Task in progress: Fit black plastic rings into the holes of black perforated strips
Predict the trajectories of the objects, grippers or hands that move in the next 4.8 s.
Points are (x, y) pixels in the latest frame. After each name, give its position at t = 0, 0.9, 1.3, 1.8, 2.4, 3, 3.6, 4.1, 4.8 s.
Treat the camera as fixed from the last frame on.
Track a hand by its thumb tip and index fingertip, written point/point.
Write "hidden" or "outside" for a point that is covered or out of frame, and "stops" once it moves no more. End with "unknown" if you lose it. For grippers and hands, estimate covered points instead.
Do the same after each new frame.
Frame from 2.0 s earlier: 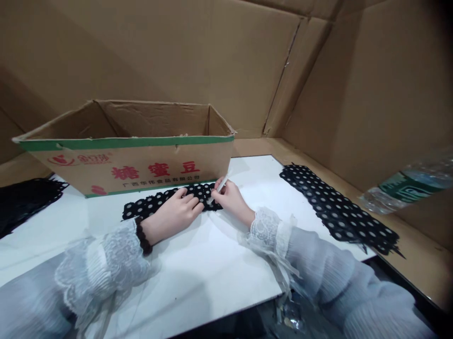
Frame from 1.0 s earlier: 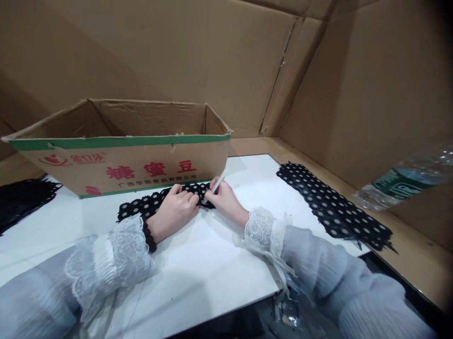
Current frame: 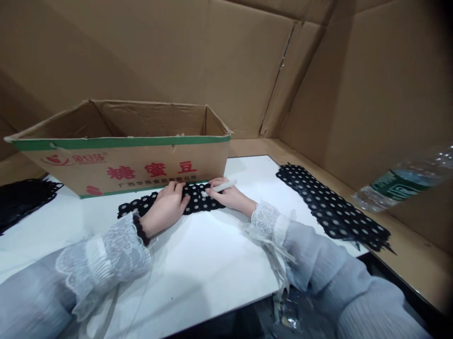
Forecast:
black perforated strip: (170, 201) (170, 203) (170, 205) (168, 206) (176, 207) stops
white pen-shaped tool: (220, 187) (218, 188) (221, 186) (224, 181) (223, 182) (223, 183) (225, 181) (221, 185) (228, 181)
left hand: (187, 194)/(185, 184) (178, 196)/(167, 187) (179, 193)/(166, 189) (165, 186)/(147, 198) (190, 193)/(187, 188) (197, 193)/(193, 187) (196, 190)/(187, 185) (197, 199)/(197, 184) (196, 194)/(194, 180)
right hand: (207, 189)/(214, 198) (205, 186)/(208, 196) (208, 182)/(213, 193) (212, 178)/(215, 191) (210, 181)/(215, 192) (209, 182)/(213, 193) (211, 183)/(218, 193) (210, 187)/(216, 197) (214, 181)/(215, 191)

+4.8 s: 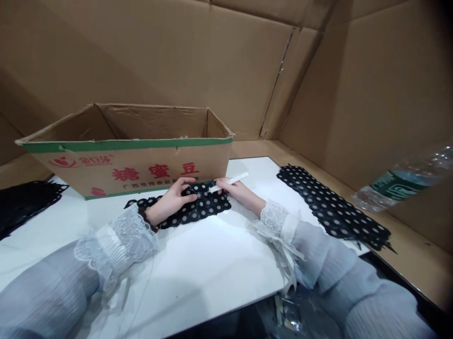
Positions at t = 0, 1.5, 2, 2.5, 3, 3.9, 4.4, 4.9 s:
white pen-shaped tool: (229, 182) (218, 199) (220, 190) (223, 191) (221, 191) (222, 193) (220, 196) (220, 196)
left hand: (198, 195)/(196, 181) (203, 208)/(197, 208) (202, 207)/(199, 205) stops
right hand: (216, 182)/(217, 192) (205, 200)/(213, 205) (210, 193)/(217, 201) (211, 201)/(219, 206) (210, 197)/(218, 205) (209, 199)/(217, 209) (206, 203)/(215, 210) (207, 204)/(216, 211)

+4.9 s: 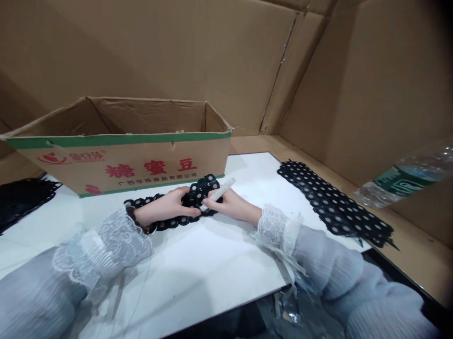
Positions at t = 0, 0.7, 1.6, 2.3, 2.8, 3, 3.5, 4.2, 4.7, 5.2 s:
white pen-shaped tool: (219, 193) (224, 186) (233, 177) (217, 189) (229, 181) (230, 181) (226, 183) (216, 186) (227, 180) (227, 179)
right hand: (205, 201)/(215, 208) (212, 193)/(218, 202) (218, 178)/(221, 189) (208, 185)/(215, 192) (214, 185)/(225, 193) (213, 185)/(222, 193) (209, 185)/(216, 193) (207, 185)/(212, 192) (213, 187)/(222, 194) (211, 186)/(220, 194)

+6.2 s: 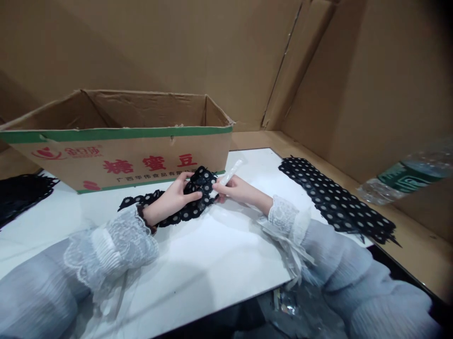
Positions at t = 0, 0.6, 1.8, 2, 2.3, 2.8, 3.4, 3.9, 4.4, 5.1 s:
left hand: (204, 192)/(198, 176) (207, 196)/(205, 179) (204, 193)/(204, 179) (204, 194)/(204, 179) (204, 193)/(202, 179) (204, 193)/(203, 178) (196, 180)/(201, 180) (201, 184)/(197, 190) (201, 185)/(196, 190) (200, 187)/(198, 184)
right hand: (211, 186)/(220, 192) (212, 181)/(218, 188) (212, 180)/(218, 191) (211, 181)/(220, 190) (208, 185)/(218, 193) (210, 183)/(218, 190) (215, 175)/(218, 187) (213, 176)/(219, 186) (205, 181)/(210, 187) (209, 179)/(216, 187)

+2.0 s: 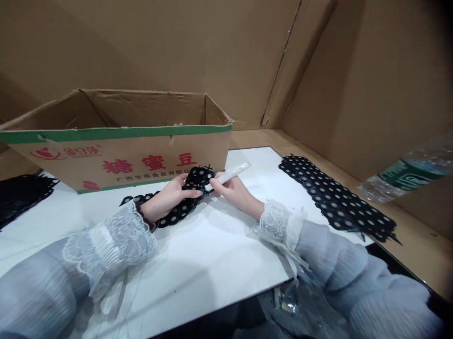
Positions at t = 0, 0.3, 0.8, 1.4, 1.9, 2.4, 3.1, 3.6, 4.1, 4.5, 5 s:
white pen-shaped tool: (228, 176) (225, 182) (223, 179) (230, 173) (230, 174) (217, 181) (226, 175) (227, 176) (235, 173) (231, 178) (232, 180)
left hand: (204, 193)/(203, 178) (203, 192)/(202, 178) (204, 192)/(202, 177) (195, 179)/(201, 179) (200, 183)/(196, 189) (201, 184)/(195, 189) (200, 186)/(197, 183) (190, 177)/(191, 180) (187, 176)/(187, 180) (196, 183)/(195, 190) (196, 186)/(197, 191)
right hand: (210, 180)/(220, 189) (208, 184)/(218, 192) (210, 182)/(218, 189) (214, 174)/(217, 186) (212, 175)/(218, 185) (205, 180)/(210, 186) (208, 178)/(216, 186) (214, 177)/(223, 186) (217, 175)/(222, 185) (212, 180)/(213, 186) (211, 179)/(215, 189)

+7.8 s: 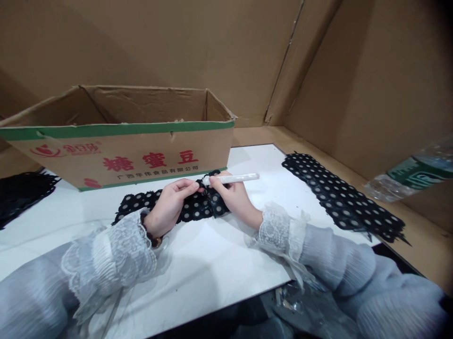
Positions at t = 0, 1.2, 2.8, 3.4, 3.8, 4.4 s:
white pen-shaped tool: (232, 178) (235, 178) (244, 172) (243, 171) (236, 174) (235, 179)
small black plastic ring: (200, 184) (203, 187) (165, 184) hidden hidden hidden
left hand: (201, 185)/(200, 187) (201, 190)/(199, 189) (159, 197)/(162, 193) unknown
right hand: (211, 178)/(214, 184) (217, 176)/(220, 187) (225, 170)/(227, 184) (229, 178)/(233, 184) (219, 177)/(223, 185) (214, 183)/(222, 194)

